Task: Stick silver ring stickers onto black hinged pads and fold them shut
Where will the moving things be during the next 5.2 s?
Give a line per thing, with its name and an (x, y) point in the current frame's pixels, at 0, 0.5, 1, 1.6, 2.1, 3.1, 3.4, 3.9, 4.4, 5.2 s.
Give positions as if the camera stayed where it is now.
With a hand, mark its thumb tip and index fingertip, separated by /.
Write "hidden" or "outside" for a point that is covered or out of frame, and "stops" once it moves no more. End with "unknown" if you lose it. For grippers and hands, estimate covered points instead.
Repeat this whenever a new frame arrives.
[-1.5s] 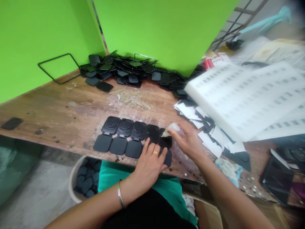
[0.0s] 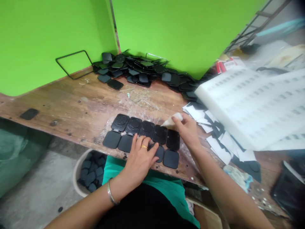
small white glue bottle: (173, 120) (170, 128) (172, 121) (164, 118) (160, 117) (162, 119) (150, 114) (143, 113) (132, 114) (139, 114)
left hand: (155, 156)/(158, 144) (156, 156)/(157, 144) (156, 156)/(158, 144) (144, 150)/(145, 139) (144, 150)/(144, 139) (143, 150)/(144, 138) (130, 146)/(130, 135) (130, 146)/(130, 136) (131, 147)/(130, 136) (118, 141)/(117, 132)
right hand: (173, 117)/(174, 119) (168, 127)/(169, 128) (170, 119)/(173, 121) (165, 114)/(165, 117) (159, 116)/(161, 119) (161, 114)/(163, 118) (150, 109)/(151, 112) (141, 111)/(145, 113) (129, 114)/(132, 115) (138, 108)/(141, 110)

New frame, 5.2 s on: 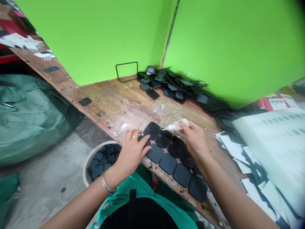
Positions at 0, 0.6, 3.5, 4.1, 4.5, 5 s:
small white glue bottle: (177, 127) (168, 120) outside stops
left hand: (150, 146)/(150, 137) (148, 147)/(149, 137) (199, 166)/(201, 160) (195, 177)/(201, 171) (198, 180)/(201, 172) (199, 181)/(200, 173)
right hand: (180, 121)/(178, 123) (167, 118)/(168, 120) outside (268, 119)/(266, 117) (269, 120)/(269, 118) (281, 123)/(281, 121)

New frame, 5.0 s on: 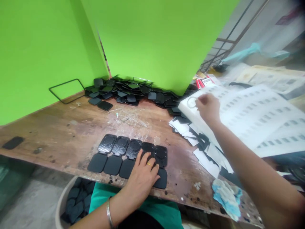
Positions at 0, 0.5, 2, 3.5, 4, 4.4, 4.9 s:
silver ring: (192, 103) (162, 151) (160, 153) stops
left hand: (159, 175)/(158, 167) (159, 176)/(158, 167) (155, 171)/(158, 164) (143, 167)/(145, 161) (144, 166)/(145, 162) (143, 166)/(146, 161) (131, 165)/(133, 157)
right hand: (196, 103)/(196, 101) (164, 148)/(164, 148) (198, 99)/(199, 99) (191, 106)/(187, 106) (196, 100)/(196, 101) (200, 99)/(198, 99) (200, 99)/(199, 98)

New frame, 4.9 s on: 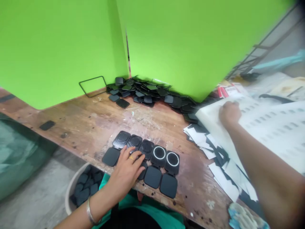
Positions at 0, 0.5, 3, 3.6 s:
silver ring: hidden (161, 137) (147, 147) (147, 147)
silver ring: hidden hidden (202, 129) (134, 142)
left hand: (142, 165)/(146, 157) (144, 168)/(145, 160) (128, 159)/(130, 150) (131, 161)/(131, 152)
right hand: (224, 108)/(222, 106) (161, 134)/(162, 135) (210, 129)/(209, 127) (139, 138)/(136, 140)

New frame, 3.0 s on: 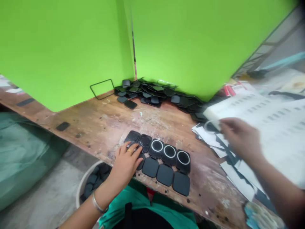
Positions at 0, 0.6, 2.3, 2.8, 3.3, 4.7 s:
silver ring: (213, 126) (144, 141) stops
silver ring: hidden hidden hidden (145, 130) (132, 138) (135, 134)
left hand: (139, 156)/(141, 148) (142, 159)/(142, 150) (132, 152)/(133, 144) (129, 153)/(131, 146) (129, 153)/(130, 146) (165, 134)/(170, 125)
right hand: (222, 126)/(220, 124) (148, 136)/(146, 138) unknown

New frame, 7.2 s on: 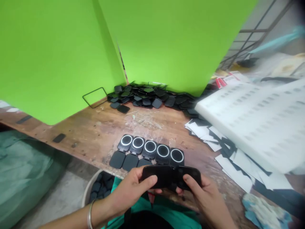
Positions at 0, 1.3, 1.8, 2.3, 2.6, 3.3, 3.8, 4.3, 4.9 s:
black hinged pad: (172, 177) (186, 129) (184, 125) stops
black sticker sheet with ring cutouts: hidden hidden hidden hidden hidden hidden (184, 180) (160, 189) (169, 191)
left hand: (160, 178)/(165, 176) (154, 159)/(153, 150) unknown
right hand: (183, 176)/(177, 179) (192, 135)/(185, 128) (191, 140)/(184, 130) (271, 186)/(263, 186) (234, 170)/(233, 168) (230, 161)/(228, 164) (195, 159)/(190, 160) (165, 170)/(162, 171) (184, 164)/(181, 170)

